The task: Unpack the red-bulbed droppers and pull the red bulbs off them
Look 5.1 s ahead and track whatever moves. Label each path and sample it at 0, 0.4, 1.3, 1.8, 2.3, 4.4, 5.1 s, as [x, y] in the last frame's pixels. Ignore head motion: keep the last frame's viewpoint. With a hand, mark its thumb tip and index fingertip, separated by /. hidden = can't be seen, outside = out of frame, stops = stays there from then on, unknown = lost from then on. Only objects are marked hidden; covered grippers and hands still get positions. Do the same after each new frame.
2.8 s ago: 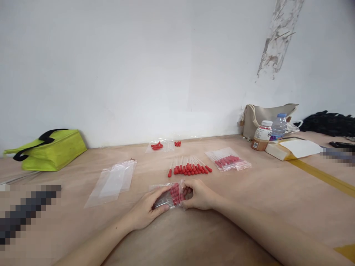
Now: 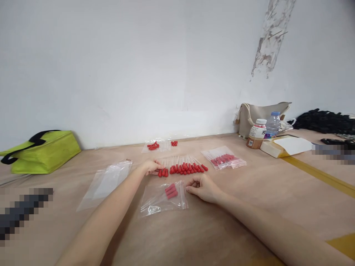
bunch of red-bulbed droppers: [168, 193] [168, 193] [170, 196] [171, 201] [173, 200] [165, 165] [156, 171]
right hand: [188, 188]/[187, 190] [187, 190]/[185, 190] [180, 205]/[178, 194] [179, 213]/[176, 197] [181, 211]/[177, 199] [192, 182]/[187, 176] [192, 185]/[187, 180]

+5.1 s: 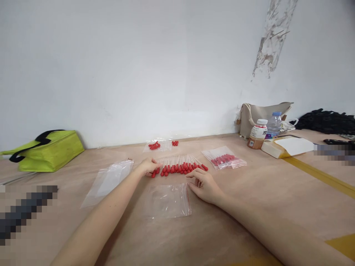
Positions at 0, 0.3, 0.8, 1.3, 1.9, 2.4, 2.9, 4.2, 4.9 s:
clear zip bag: [169, 202] [169, 202] [169, 202] [169, 202] [170, 207] [116, 179] [101, 189] [96, 190] [96, 190]
clear zip bag: hidden hidden hidden hidden hidden [219, 157] hidden [166, 204] [166, 205]
left hand: [163, 165]/[158, 166] [166, 165]/[161, 166] [167, 165]/[161, 169] [165, 182]/[168, 179] [173, 193]/[171, 186] [123, 170]/[118, 174] [101, 175]/[91, 174] [182, 187]/[188, 190] [182, 187]/[184, 190]
right hand: [192, 184]/[187, 179] [192, 185]/[186, 179] [191, 184]/[187, 181] [184, 198]/[177, 190] [200, 165]/[198, 164] [223, 157]/[231, 159] unknown

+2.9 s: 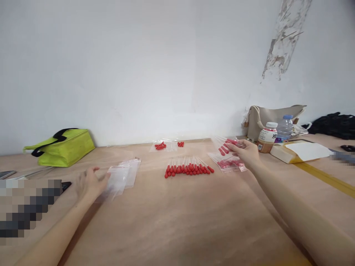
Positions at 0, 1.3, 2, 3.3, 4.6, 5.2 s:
left hand: [111, 172]/[102, 170] [188, 187]/[194, 190] [189, 187]/[190, 190] [185, 186]/[187, 191] [189, 191]/[184, 197] [190, 192]/[185, 196]

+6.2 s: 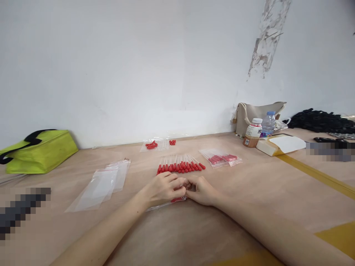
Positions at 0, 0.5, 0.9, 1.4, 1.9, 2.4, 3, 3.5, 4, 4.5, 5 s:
clear zip bag: [166, 201] [170, 192] [169, 193] [171, 193] [171, 192] [171, 191] [171, 192] [172, 192] [173, 193] stops
bunch of red-bulbed droppers: hidden [174, 196] [175, 196] [187, 187] [209, 167] [201, 158] [198, 162] stops
left hand: [182, 189]/[181, 191] [165, 204]/[170, 184] [169, 203]/[173, 185] [168, 202]/[173, 186] [168, 202]/[173, 189] [169, 202]/[173, 189] [168, 202]/[173, 189] [164, 195]/[169, 187] [167, 201]/[174, 185] [166, 201]/[173, 184] [167, 202]/[173, 187]
right hand: [185, 192]/[182, 192] [182, 202]/[178, 189] [182, 204]/[182, 190] [189, 195]/[188, 183] [211, 161]/[209, 158] [205, 159]/[198, 157] [202, 167]/[194, 163] [198, 168]/[198, 166] [180, 193]/[179, 187] [180, 196]/[180, 186] [181, 202]/[179, 185]

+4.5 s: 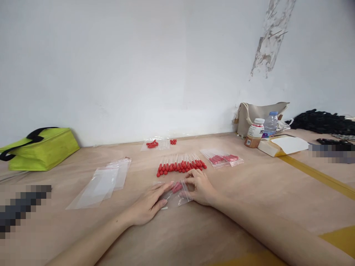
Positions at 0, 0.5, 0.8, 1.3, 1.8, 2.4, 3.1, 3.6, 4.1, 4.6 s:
clear zip bag: [173, 193] [172, 194] [172, 194] [172, 194] [166, 200] [166, 204] [161, 210] [105, 185] [98, 189] [90, 194]
clear zip bag of droppers: [228, 157] [228, 157] [228, 157] [228, 157] [228, 157] [228, 157] [228, 157] [229, 156] [233, 153] [173, 190]
bunch of red-bulbed droppers: [174, 189] [174, 190] [174, 195] [183, 193] [193, 179] [195, 153] [197, 160] hidden hidden hidden
left hand: [166, 201]/[173, 183] [167, 202]/[173, 187] [167, 202]/[173, 187] [167, 208]/[173, 189] [164, 201]/[166, 194] [163, 191]/[164, 185] [157, 199]/[159, 198] [110, 173]/[111, 167] unknown
right hand: [180, 195]/[180, 186] [181, 201]/[179, 185] [182, 202]/[181, 188] [187, 199]/[189, 190] [198, 177]/[195, 174] [199, 155]/[195, 153] [195, 159]/[194, 155] [230, 161]/[226, 153] [235, 153]/[232, 151] [186, 170]/[182, 177]

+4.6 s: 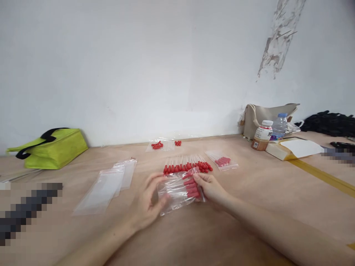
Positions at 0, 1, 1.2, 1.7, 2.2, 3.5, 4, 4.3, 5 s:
clear zip bag of droppers: [181, 191] [189, 200] [186, 197] [196, 204] [195, 209] [185, 195] stops
left hand: [166, 192]/[167, 178] [175, 190]/[173, 188] [177, 187]/[174, 192] [182, 192]/[179, 196] [181, 193]/[174, 198] [170, 186]/[168, 188] [169, 198]/[171, 197] [172, 201]/[174, 197] [170, 203]/[169, 202]
right hand: [192, 172]/[188, 179] [178, 189]/[177, 184] [183, 213]/[181, 185] [182, 187]/[171, 186] [179, 190]/[178, 193] [186, 197]/[184, 184] [193, 203]/[193, 194] [193, 199]/[194, 192] [195, 199]/[193, 190]

